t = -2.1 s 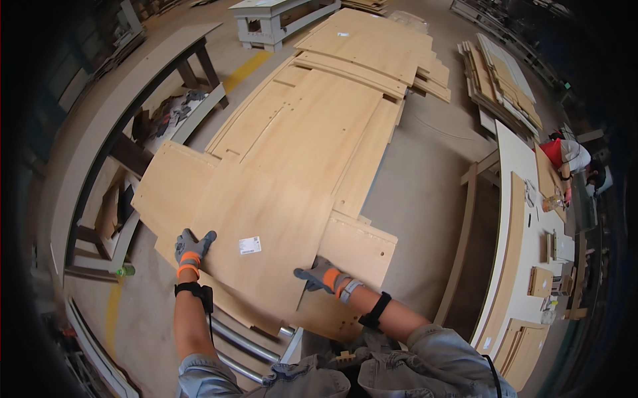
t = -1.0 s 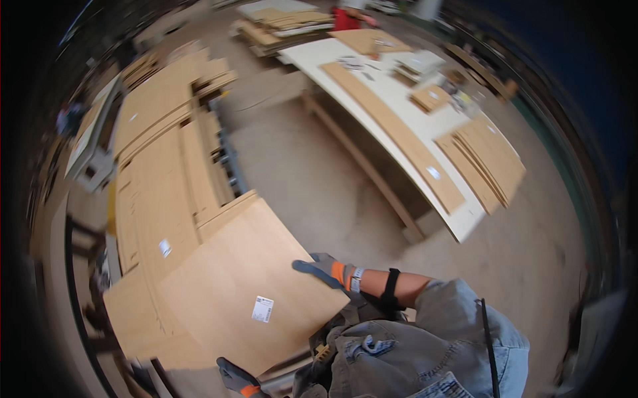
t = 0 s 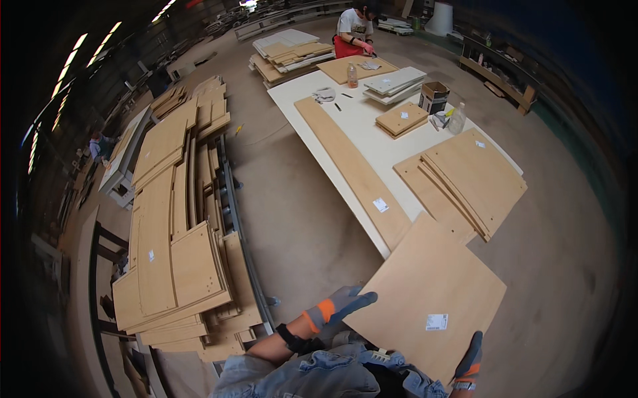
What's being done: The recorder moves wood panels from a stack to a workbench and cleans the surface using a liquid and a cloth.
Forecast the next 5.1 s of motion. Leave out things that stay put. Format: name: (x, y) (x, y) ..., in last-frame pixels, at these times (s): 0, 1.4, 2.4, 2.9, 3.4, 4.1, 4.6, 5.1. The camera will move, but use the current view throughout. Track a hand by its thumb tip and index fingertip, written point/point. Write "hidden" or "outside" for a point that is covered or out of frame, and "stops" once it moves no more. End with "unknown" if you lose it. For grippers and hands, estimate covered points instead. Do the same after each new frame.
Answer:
square wood panel with label: (429, 300) (477, 199) (477, 190) (473, 186) stops
small wood panel with holes and label: (402, 116) (402, 116) (402, 116) (402, 116) (401, 119) (427, 141) (410, 147) (410, 143)
left hand: (374, 291)/(378, 294) (461, 221)/(459, 238) (418, 252)/(389, 262) (401, 172)/(377, 158) (401, 142)/(388, 126) (423, 147)/(413, 140) (393, 137)/(379, 126) (392, 143)/(371, 143)
right hand: (482, 332)/(464, 326) (500, 181)/(504, 190) (478, 205)/(486, 187) (457, 176)/(463, 169) (425, 137)/(419, 147) (431, 144)/(425, 149) (415, 148)/(411, 161) (423, 146)/(418, 153)

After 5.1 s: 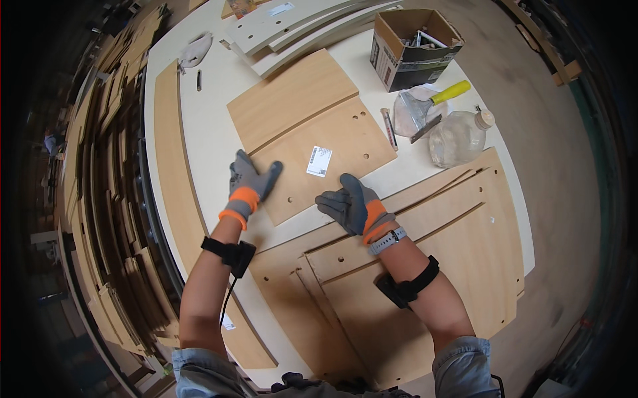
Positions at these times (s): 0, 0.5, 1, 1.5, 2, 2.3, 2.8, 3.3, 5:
small plain wood panel: (292, 99) (292, 99) (282, 108) (264, 118) (196, 209) (191, 221) (185, 234) (178, 202) (204, 181)
left hand: (278, 163)/(245, 154) (299, 154)/(268, 122) (258, 130)/(240, 139) (232, 139)/(244, 139) (196, 248)/(202, 232) (196, 268)/(200, 251) (191, 287)/(197, 267) (215, 236)/(220, 220) (238, 214)/(246, 229)
right hand: (348, 175)/(334, 185) (341, 174)/(334, 187) (340, 174)/(335, 186) (340, 177)/(335, 188) (317, 183)/(323, 191) (293, 204)/(300, 158) (291, 156)/(294, 117) (285, 154)/(296, 118) (276, 152)/(289, 116)

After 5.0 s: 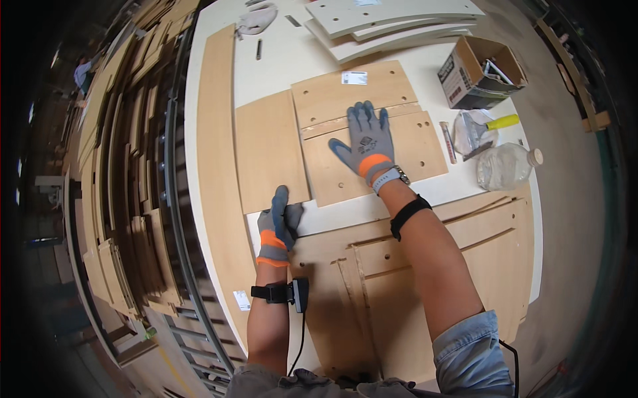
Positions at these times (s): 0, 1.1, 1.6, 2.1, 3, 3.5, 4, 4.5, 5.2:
square wood panel with label: (431, 310) (431, 310) (431, 310) (431, 310) (431, 310) (430, 312) (430, 312) (442, 313) (444, 309)
small plain wood panel: (270, 151) (275, 151) (275, 154) (227, 193) (230, 224) (225, 232) stops
left hand: (283, 194)/(287, 210) (284, 186)/(249, 185) (263, 176)/(252, 187) (223, 234)/(223, 217) (221, 245)/(221, 250) (399, 343)/(360, 319) unknown

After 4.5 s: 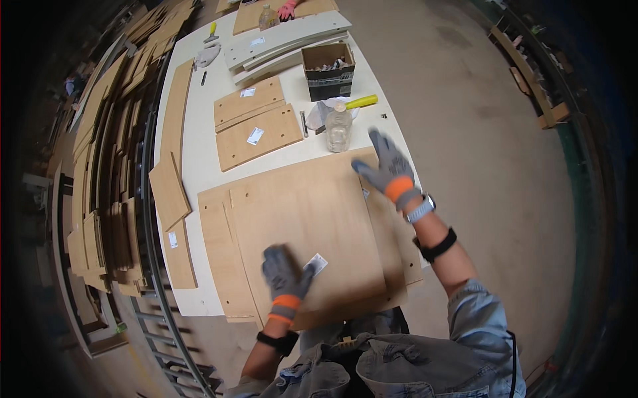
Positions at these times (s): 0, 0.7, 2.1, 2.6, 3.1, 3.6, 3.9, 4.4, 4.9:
white cloth: (321, 114) (321, 114) (320, 105) (282, 80) (366, 254) (304, 326) (283, 328) (295, 346) (297, 324)
clear plastic bottle: (338, 128) (353, 129) stops
scraper with yellow handle: (352, 104) (352, 104) (361, 113) (363, 115) (375, 122) stops
left hand: (314, 269)/(282, 248) (352, 255)/(317, 230) (308, 113)/(302, 112) (271, 97)/(258, 86) (338, 253)/(329, 216) (283, 317)/(261, 283) (258, 314)/(234, 283) (273, 331)/(276, 321) (303, 338)/(279, 318)
right hand: (355, 168)/(372, 138) (346, 122)/(354, 114) (378, 124)/(378, 114) (387, 120)/(392, 106) (359, 225)/(336, 219) (340, 278)/(294, 289) (312, 298)/(288, 293) (335, 323)/(297, 311) (336, 285)/(295, 278)

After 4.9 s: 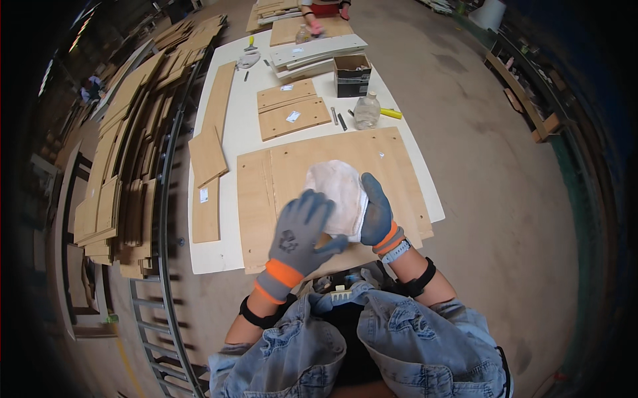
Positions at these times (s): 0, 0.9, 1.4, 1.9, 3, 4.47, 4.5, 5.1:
white cloth: (337, 197) (313, 209) (391, 201) (410, 158) (417, 143) (334, 188) (336, 190) (361, 199)
clear plastic bottle: (367, 111) (367, 111) (367, 111) (367, 111) (367, 111) (276, 224) (281, 225) (306, 231)
left hand: (335, 233)/(319, 200) (336, 252)/(337, 227) (328, 219)/(303, 200) (335, 178)/(313, 166) (374, 120)/(355, 115) (278, 253)/(253, 209) (281, 252)/(259, 208) (299, 253)/(286, 218)
right hand: (365, 177)/(333, 174) (343, 195)/(317, 199) (410, 185)/(387, 183) (432, 150)/(412, 147) (438, 136)/(421, 133) (354, 182)/(333, 171) (354, 187)/(335, 175) (355, 203)/(354, 179)

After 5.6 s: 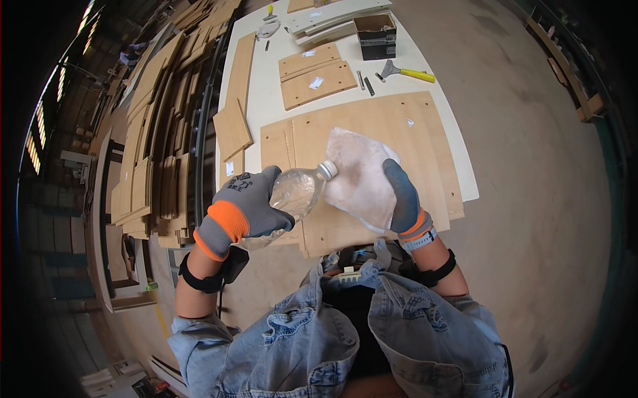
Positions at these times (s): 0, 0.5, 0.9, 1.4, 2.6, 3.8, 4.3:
white cloth: (361, 177) (357, 174) (342, 180) (336, 187) (455, 163) (403, 125) (396, 122)
clear plastic bottle: (289, 197) (311, 223) (272, 203) (291, 210) (407, 69) stops
left hand: (288, 224)/(272, 178) (299, 248)/(295, 205) (275, 226)/(269, 185) (292, 237)/(288, 195) (408, 86)/(388, 74) (337, 167)/(311, 157) (328, 172)/(307, 163)
right hand: (341, 173)/(344, 160) (360, 189)/(365, 158) (325, 189)/(327, 160) (327, 195)/(328, 168) (477, 162)/(460, 152) (391, 135)/(401, 118) (378, 133)/(386, 119)

